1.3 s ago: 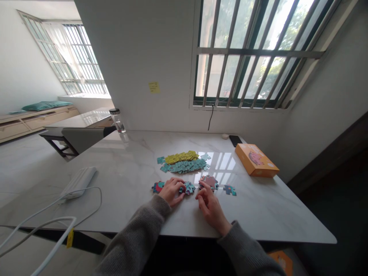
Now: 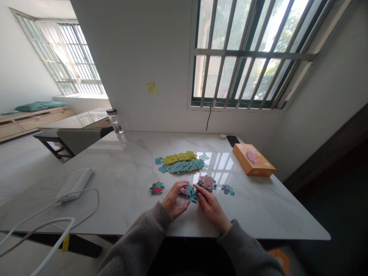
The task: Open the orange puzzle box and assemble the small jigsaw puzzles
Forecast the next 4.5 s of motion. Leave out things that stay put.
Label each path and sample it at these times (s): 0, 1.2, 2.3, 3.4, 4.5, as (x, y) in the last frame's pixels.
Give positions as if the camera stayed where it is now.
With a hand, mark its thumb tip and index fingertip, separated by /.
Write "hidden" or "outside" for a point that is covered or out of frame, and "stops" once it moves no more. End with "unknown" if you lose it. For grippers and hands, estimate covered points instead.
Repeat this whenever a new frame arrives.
teal and navy patterned puzzle piece: (191, 194) (158, 185) (157, 187) (157, 187) hidden
white, purple and teal puzzle piece: (185, 186) (185, 186) (187, 188) (190, 195) (157, 186)
left hand: (188, 202)/(191, 187) (153, 191)/(155, 187) (186, 193)/(186, 188) (188, 201)/(192, 194) (177, 198)/(182, 190)
right hand: (198, 194)/(193, 186) (195, 198)/(191, 190) (196, 197)/(192, 189) (196, 194)/(196, 193) (197, 196)/(193, 192)

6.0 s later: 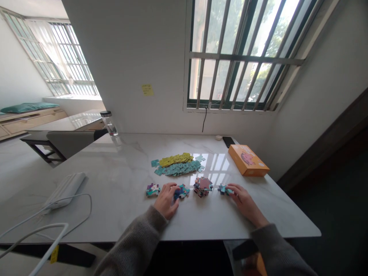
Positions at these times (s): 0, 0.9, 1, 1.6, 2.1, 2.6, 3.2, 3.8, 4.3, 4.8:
blue and purple puzzle piece: (181, 192) (181, 194) (182, 194) (221, 179) (223, 189) (223, 189) (223, 189) hidden hidden hidden
blue and orange puzzle piece: hidden hidden hidden (179, 192) (178, 193) (183, 199) (227, 181) (223, 187) stops
left hand: (177, 198)/(180, 190) (178, 202)/(180, 195) (178, 203)/(180, 196) (177, 199)/(180, 188) (177, 199)/(180, 191) (182, 204)/(184, 196) (180, 201)/(183, 191) (179, 199)/(182, 190) (176, 199)/(186, 185) (180, 198)/(185, 193)
right hand: (231, 191)/(226, 188) (190, 203)/(186, 195) (189, 203)/(187, 196) (224, 186)/(222, 180) (228, 192)/(226, 187) (192, 208)/(188, 199) (228, 186)/(226, 179) (226, 192)/(223, 189) (225, 194)/(223, 185) (226, 190)/(227, 178)

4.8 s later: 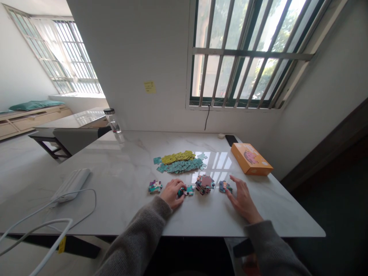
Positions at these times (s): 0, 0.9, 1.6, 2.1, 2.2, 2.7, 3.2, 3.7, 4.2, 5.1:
teal and white puzzle piece: (186, 191) (205, 194) (224, 186) (225, 186) (225, 186) (225, 186) (225, 186) (225, 186) (225, 186) hidden
purple and teal puzzle piece: hidden (185, 195) (186, 194) (189, 197) (190, 197) (158, 186) (156, 186) stops
teal puzzle piece: hidden hidden hidden hidden hidden (181, 189) (181, 189) (182, 190) (185, 204) (224, 185)
left hand: (182, 195)/(186, 191) (183, 202)/(188, 190) (184, 200)/(187, 191) (188, 204)/(190, 197) (188, 203)/(191, 196) (156, 191)/(161, 185) (153, 192)/(158, 185) (178, 194)/(183, 188) (180, 209)/(181, 205) (179, 206)/(183, 202)
right hand: (228, 188)/(230, 176) (209, 199)/(207, 194) (225, 193)/(221, 189) (195, 198)/(191, 197) (195, 197)/(191, 197) (195, 201)/(192, 192) (194, 203)/(191, 192) (193, 205)/(189, 196) (190, 210)/(185, 202) (230, 189)/(229, 185)

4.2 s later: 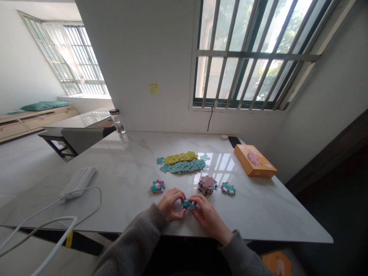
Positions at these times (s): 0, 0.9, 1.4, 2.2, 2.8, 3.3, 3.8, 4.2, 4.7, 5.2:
teal puzzle piece: (188, 205) (227, 187) (225, 186) (233, 186) (241, 186) stops
small stack of puzzle pieces: (228, 189) (228, 189) (225, 188) (235, 187) (241, 188) stops
thick stack of multicolored puzzle pieces: (207, 183) (207, 183) (207, 183) (207, 183) (204, 183) (207, 182) (206, 183) (205, 183) (213, 183) (188, 207)
left hand: (183, 210)/(184, 205) (181, 206)/(185, 202) (182, 203)/(184, 203) (184, 201)/(186, 201) (191, 194)/(195, 194) (191, 192)/(193, 190) (191, 188)/(194, 187) (198, 183)/(200, 182) (195, 180)/(193, 180) (181, 194)/(185, 193)
right hand: (193, 210)/(187, 202) (233, 190)/(232, 187) (220, 189)/(220, 183) (225, 186)/(224, 177) (200, 187)/(197, 178) (203, 181)/(200, 172) (202, 185)/(198, 176) (202, 186)/(198, 177) (207, 183)/(206, 174) (184, 213)/(183, 202)

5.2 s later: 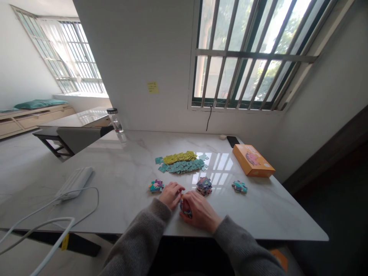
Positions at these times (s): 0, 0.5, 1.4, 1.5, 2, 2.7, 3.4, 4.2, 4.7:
dusty pink puzzle piece: hidden hidden (186, 200) (186, 198) (187, 198) (237, 185) stops
light blue and navy patterned puzzle piece: hidden hidden hidden hidden hidden (189, 204) (189, 204) (189, 203) (199, 228)
left hand: (180, 194)/(184, 193) (181, 210)/(185, 195) (182, 206)/(183, 202) (182, 205)/(183, 203) (184, 206)/(184, 204) (187, 215)/(189, 196) (187, 215)/(190, 199) (184, 209)/(188, 204) (190, 219)/(191, 215)
right hand: (183, 213)/(182, 202) (184, 211)/(183, 204) (192, 209)/(189, 198) (193, 207)/(189, 196) (195, 204)/(192, 199) (240, 189)/(239, 184) (212, 200)/(207, 197) (194, 211)/(190, 200) (193, 211)/(188, 200)

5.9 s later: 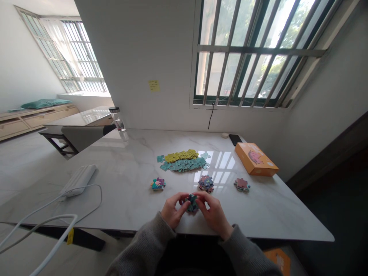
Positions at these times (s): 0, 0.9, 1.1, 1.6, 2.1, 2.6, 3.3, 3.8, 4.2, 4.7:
light blue and navy patterned puzzle piece: (192, 200) (159, 182) (159, 182) (160, 184) (158, 183) hidden hidden hidden hidden hidden
red and navy puzzle piece: (192, 203) (192, 203) (192, 203) (191, 202) (190, 203) (158, 182) stops
left hand: (190, 202)/(191, 198) (153, 188)/(155, 185) (151, 188)/(154, 185) (161, 192)/(163, 191) (187, 210)/(191, 202) (153, 187)/(155, 184) (152, 188)/(155, 185) (158, 190)/(161, 187) (186, 210)/(191, 201) (187, 209)/(188, 194)
right hand: (195, 202)/(192, 196) (199, 196)/(195, 191) (199, 197)/(194, 193) (200, 208)/(193, 203) (200, 211)/(192, 205) (201, 203)/(196, 192) (195, 212)/(192, 198) (196, 211)/(191, 199) (199, 211)/(193, 202) (201, 206)/(196, 199)

